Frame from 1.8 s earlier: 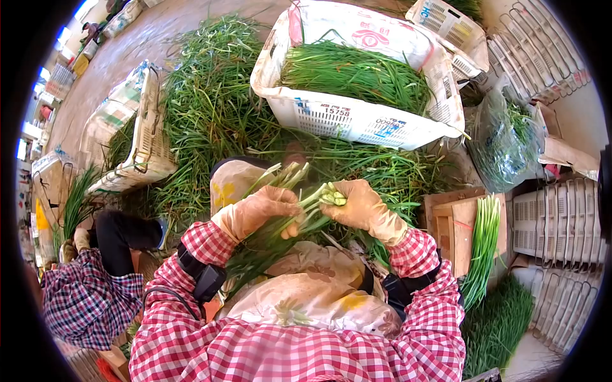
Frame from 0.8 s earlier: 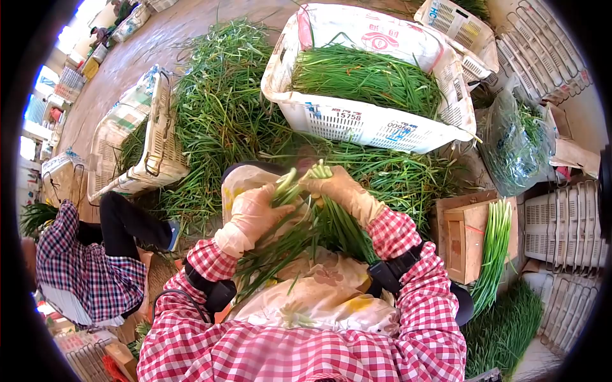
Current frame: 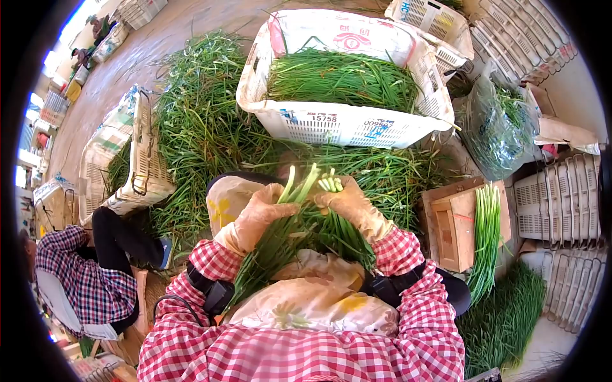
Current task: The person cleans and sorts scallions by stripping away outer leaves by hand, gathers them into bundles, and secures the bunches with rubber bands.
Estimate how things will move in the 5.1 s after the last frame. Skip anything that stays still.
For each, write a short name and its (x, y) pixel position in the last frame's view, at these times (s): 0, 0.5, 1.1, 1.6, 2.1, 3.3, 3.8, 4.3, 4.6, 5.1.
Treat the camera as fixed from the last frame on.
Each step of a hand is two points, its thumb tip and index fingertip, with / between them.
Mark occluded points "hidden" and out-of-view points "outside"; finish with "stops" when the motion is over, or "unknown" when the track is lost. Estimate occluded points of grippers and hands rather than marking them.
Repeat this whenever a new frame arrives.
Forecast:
bunch of cleaned scallions: (339, 222) (344, 223) (412, 201) (371, 221) (351, 217) (379, 231) (359, 227) (363, 233) (363, 234) (383, 223)
handful of untrimmed scallions: (273, 234) (277, 235) (271, 227) (275, 229) (284, 234) (266, 229) (298, 226) (258, 203) (265, 203) (288, 225)
left hand: (296, 207)/(296, 197) (301, 205)/(309, 196) (286, 191)/(295, 196) (303, 195)/(306, 192) (303, 199)/(316, 194) (291, 193)/(293, 194) (321, 186)/(324, 186) (283, 155)/(281, 153) (300, 157)/(305, 145) (317, 197)/(306, 206)
right hand: (309, 193)/(311, 189) (316, 192)/(318, 188) (354, 174)/(361, 159) (344, 193)/(346, 185) (327, 175)/(328, 175) (354, 211)/(348, 209) (335, 195)/(335, 189) (340, 211)/(338, 204) (339, 209)/(336, 202) (366, 189)/(364, 187)

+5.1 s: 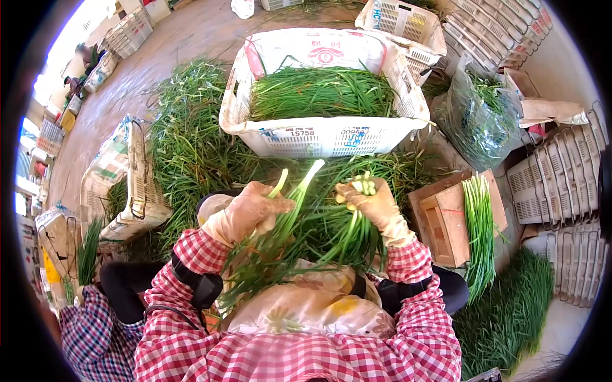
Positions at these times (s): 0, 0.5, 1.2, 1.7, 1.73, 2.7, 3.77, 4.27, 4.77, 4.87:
bunch of cleaned scallions: (358, 224) (331, 235) (327, 233) (334, 240) (335, 240) (331, 235) (377, 211) (401, 210) (440, 200) (455, 202)
handful of untrimmed scallions: (268, 234) (268, 217) (263, 229) (273, 234) (273, 235) (267, 228) (301, 216) (298, 218) hidden hidden
left hand: (291, 205)/(283, 215) (308, 183)/(313, 181) (314, 171)/(317, 177) (313, 187)/(308, 190) (312, 186)/(307, 189) (307, 175)/(315, 174) (359, 166)/(361, 174) (364, 188)/(361, 204) (248, 180)/(247, 177) (207, 158)/(205, 158)
right hand: (337, 194)/(337, 193) (306, 211)/(302, 206) (300, 197)/(299, 193) (313, 217)/(311, 212) (313, 218)/(312, 214) (314, 206)/(310, 199) (363, 164)/(357, 154) (391, 164)/(389, 150) (467, 143)/(463, 140) (486, 149)/(481, 145)

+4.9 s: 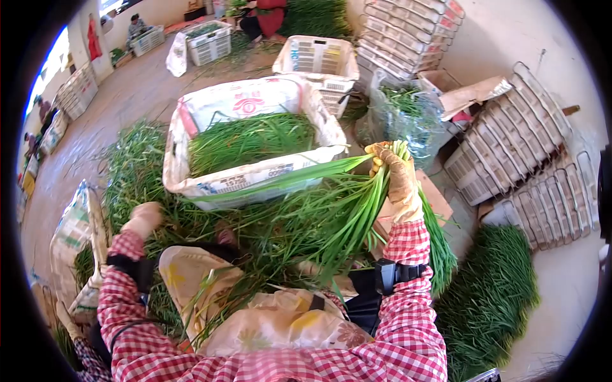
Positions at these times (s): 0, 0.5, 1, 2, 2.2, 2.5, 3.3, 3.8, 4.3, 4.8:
bunch of cleaned scallions: (365, 202) (324, 210) (340, 199) (258, 236) (241, 188) (233, 179) (256, 61) (276, 184) (277, 180) (272, 145)
left hand: (158, 215)/(156, 216) (197, 160)/(203, 160) (209, 208)/(209, 189) (277, 203)/(284, 205) (224, 134)/(233, 140) (157, 101)/(174, 111) (345, 132)/(346, 124) (293, 238)/(292, 234) (292, 241)/(293, 238) (259, 169)/(267, 164)
right hand: (380, 149)/(376, 148) (334, 159)/(328, 157) (344, 151)/(345, 150) (302, 153)/(293, 148) (322, 142)/(301, 151) (292, 294)/(303, 279) (357, 239)/(361, 236) (340, 252)/(344, 245) (286, 210)/(293, 205) (362, 169)/(365, 172)

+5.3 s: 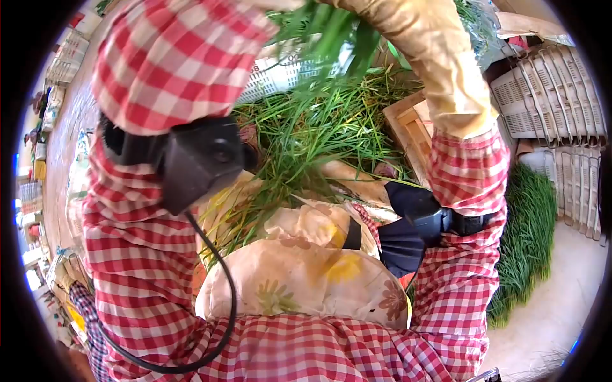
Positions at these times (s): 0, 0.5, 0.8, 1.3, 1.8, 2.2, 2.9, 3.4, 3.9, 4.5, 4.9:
bunch of cleaned scallions: (330, 29) (336, 39) (404, 61) (424, 81) (360, 83) (332, 128) (542, 165) (483, 133) (469, 126) (470, 128) (471, 123)
small bunch of loose scallions: hidden hidden hidden hidden hidden hidden hidden hidden hidden (283, 168) (279, 94)
left hand: outside outside (287, 159)/(286, 159) (295, 175)/(290, 174) (273, 111)/(267, 120) (265, 87)/(273, 89) (309, 61)/(304, 71) (310, 61)/(311, 53) (217, 116)/(219, 122) (271, 176)/(273, 169) (246, 118)/(257, 116)
right hand: outside (345, 62)/(353, 26) (403, 82)/(411, 64) (420, 102)/(429, 86) (351, 132)/(331, 96) (321, 175)/(300, 131) (538, 170)/(543, 160) (463, 124)/(490, 123) (460, 128)/(487, 115) (459, 130)/(487, 120) (459, 132)/(489, 121)

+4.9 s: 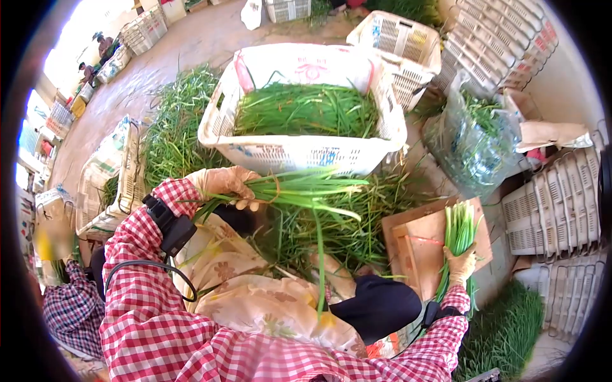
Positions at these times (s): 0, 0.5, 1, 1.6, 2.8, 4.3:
bunch of cleaned scallions: (457, 244) (455, 245) (460, 257) stops
small bunch of loose scallions: (282, 189) (237, 170) (226, 178) (176, 188) (196, 177) (411, 254)
heap of stripped scallion leaves: (335, 220) (335, 220) (335, 220) (335, 220) (335, 220) (351, 225)
left hand: (252, 199)/(261, 200) (219, 190)/(221, 194) (210, 194)/(212, 208) (171, 204)/(180, 206) (180, 204)/(194, 197) (390, 204)/(387, 181)
right hand: (445, 250)/(478, 242) (445, 256)/(484, 240) (321, 174)/(318, 163) (341, 86)/(327, 85) (230, 150)/(227, 149) (425, 241)/(416, 259)

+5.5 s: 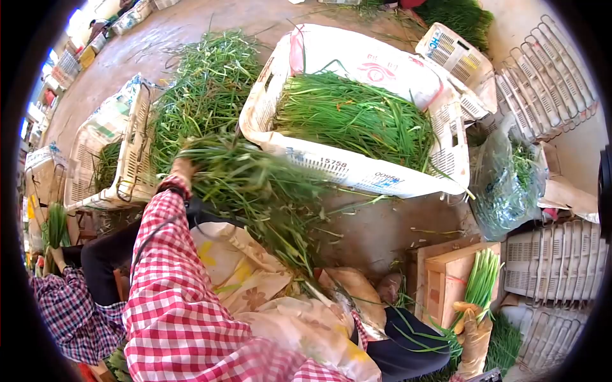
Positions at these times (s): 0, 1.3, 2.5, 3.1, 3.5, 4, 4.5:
small bunch of loose scallions: (445, 339) (458, 336) (490, 214) (519, 212) (516, 305) (498, 297) hidden
heap of stripped scallion leaves: (251, 180) (162, 225) (229, 176) hidden hidden hidden hidden
left hand: (212, 170)/(214, 158) (145, 197)/(153, 190) (269, 109)/(270, 91) (234, 111)/(229, 100) (236, 107)/(231, 94) (464, 164)/(472, 160) (480, 265)/(482, 261)
right hand: (471, 309)/(460, 311) (471, 312)/(463, 311) (472, 172)/(478, 170) (555, 183)/(549, 181) (527, 280)/(528, 285) (501, 275)/(511, 274) (465, 301)/(496, 293)

